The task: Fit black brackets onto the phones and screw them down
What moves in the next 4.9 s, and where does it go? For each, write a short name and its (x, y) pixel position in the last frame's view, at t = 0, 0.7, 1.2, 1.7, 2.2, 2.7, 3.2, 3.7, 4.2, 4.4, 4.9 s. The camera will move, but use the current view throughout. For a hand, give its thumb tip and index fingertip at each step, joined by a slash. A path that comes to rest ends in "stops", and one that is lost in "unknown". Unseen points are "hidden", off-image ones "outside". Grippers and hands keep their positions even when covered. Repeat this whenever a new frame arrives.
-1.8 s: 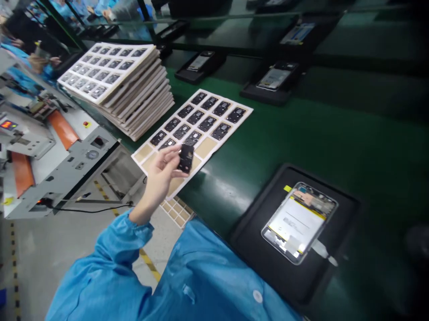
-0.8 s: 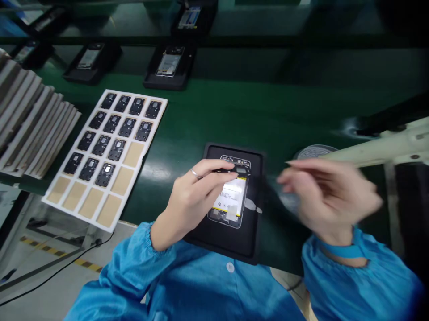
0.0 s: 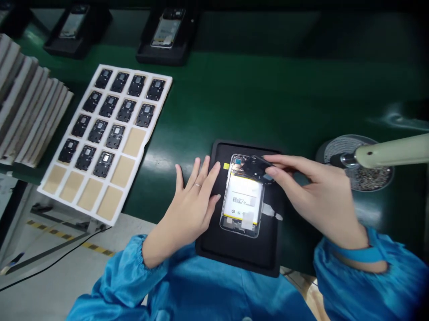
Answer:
black plastic bracket: (256, 168) (248, 173) (249, 173) (252, 172) (253, 173) (254, 173) (252, 169) (253, 171) stops
left hand: (214, 195)/(221, 160) (241, 216)/(244, 185) (249, 219)/(247, 184) (249, 217)/(244, 182) (249, 215)/(243, 183) (249, 214)/(247, 183) (274, 236)/(261, 182) (234, 191)/(238, 171) (232, 171)/(254, 167) (234, 171)/(250, 166) (234, 174)/(244, 167)
right hand: (267, 167)/(259, 161) (256, 172)/(246, 166) (257, 171)/(248, 165) (260, 171)/(256, 155) (261, 171)/(255, 153) (260, 171)/(256, 153) (259, 169)/(259, 149) (260, 170)/(260, 154) (260, 170)/(258, 156) (260, 174)/(256, 163) (261, 185)/(252, 173)

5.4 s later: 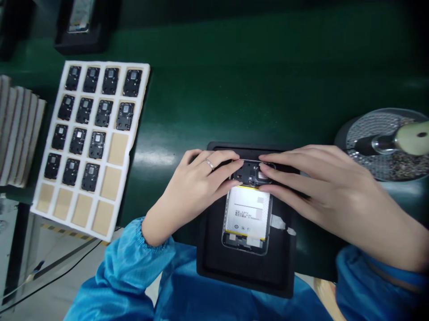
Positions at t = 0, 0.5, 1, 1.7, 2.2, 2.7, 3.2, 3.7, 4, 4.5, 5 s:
pale green electric screwdriver: (414, 138) (414, 138) (414, 138) hidden hidden hidden hidden hidden outside outside (386, 180)
left hand: (233, 176)/(241, 163) (236, 179)/(243, 165) (251, 216)/(267, 179) (247, 212)/(258, 168) (253, 210)/(259, 168) (244, 206)/(255, 168) (245, 206)/(258, 168) (252, 208)/(263, 170) (264, 213)/(266, 174) (270, 220)/(269, 180) (273, 221)/(268, 182)
right hand: (266, 183)/(254, 172) (268, 187)/(255, 177) (260, 215)/(263, 175) unknown

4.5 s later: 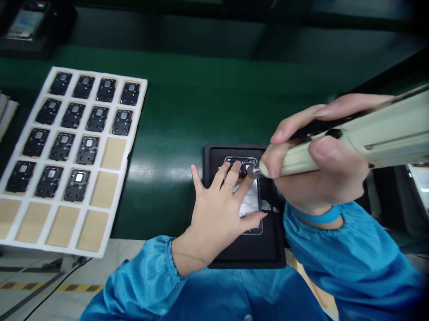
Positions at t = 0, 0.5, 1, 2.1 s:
pale green electric screwdriver: (355, 143) (311, 154) (306, 155) (302, 138)
left hand: (259, 208)/(254, 175) (262, 209)/(253, 177) (262, 209)/(254, 178) (246, 200)/(243, 175)
right hand: (299, 144)/(304, 118) (286, 146)/(298, 120) (285, 154)/(298, 125) (264, 134)/(258, 100)

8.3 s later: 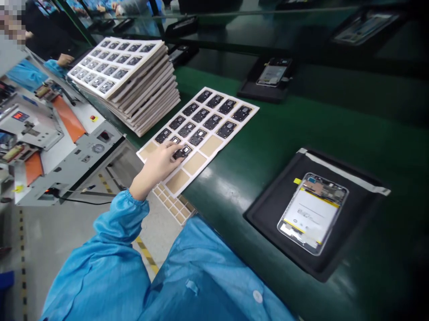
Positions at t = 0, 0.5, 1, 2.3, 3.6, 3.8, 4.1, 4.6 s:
black plastic bracket: (182, 152) (186, 142) (421, 226) (354, 196) (353, 196) (351, 195) (353, 195) (359, 195)
left hand: (180, 159)/(184, 149) (179, 149)/(182, 133) (292, 217)/(357, 233) (246, 243)/(254, 232) (311, 234)/(313, 211) stops

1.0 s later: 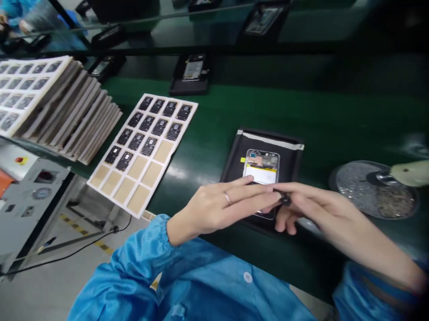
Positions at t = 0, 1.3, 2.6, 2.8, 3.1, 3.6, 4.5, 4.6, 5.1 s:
black plastic bracket: (283, 197) (271, 172) (270, 174) (269, 174) (270, 173) stops
left hand: (241, 202)/(281, 201) (222, 239)/(225, 226) (265, 208)/(262, 187) (264, 207)/(263, 187) (263, 206)/(263, 187) (264, 207)/(264, 187) (265, 210)/(264, 187) (265, 210)/(264, 187) (281, 228)/(271, 191)
right hand: (285, 192)/(261, 192) (283, 173)/(282, 165) (278, 176)/(271, 168) stops

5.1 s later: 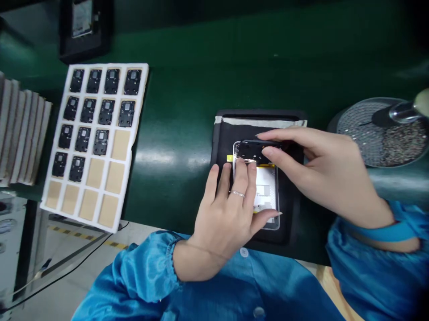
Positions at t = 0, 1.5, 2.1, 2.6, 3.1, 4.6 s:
black plastic bracket: (255, 151) (250, 159) (252, 158) (253, 153) stops
pale green electric screwdriver: (422, 103) (422, 103) (422, 103) (422, 103) hidden outside
left hand: (271, 207)/(256, 168) (240, 167)/(243, 152) (241, 164)/(247, 154) (266, 203)/(269, 168) (254, 204)/(257, 159) (252, 198)/(263, 157)
right hand: (263, 148)/(252, 137) (268, 170)/(250, 159) (267, 168)/(252, 159) (278, 172)/(251, 156) unknown

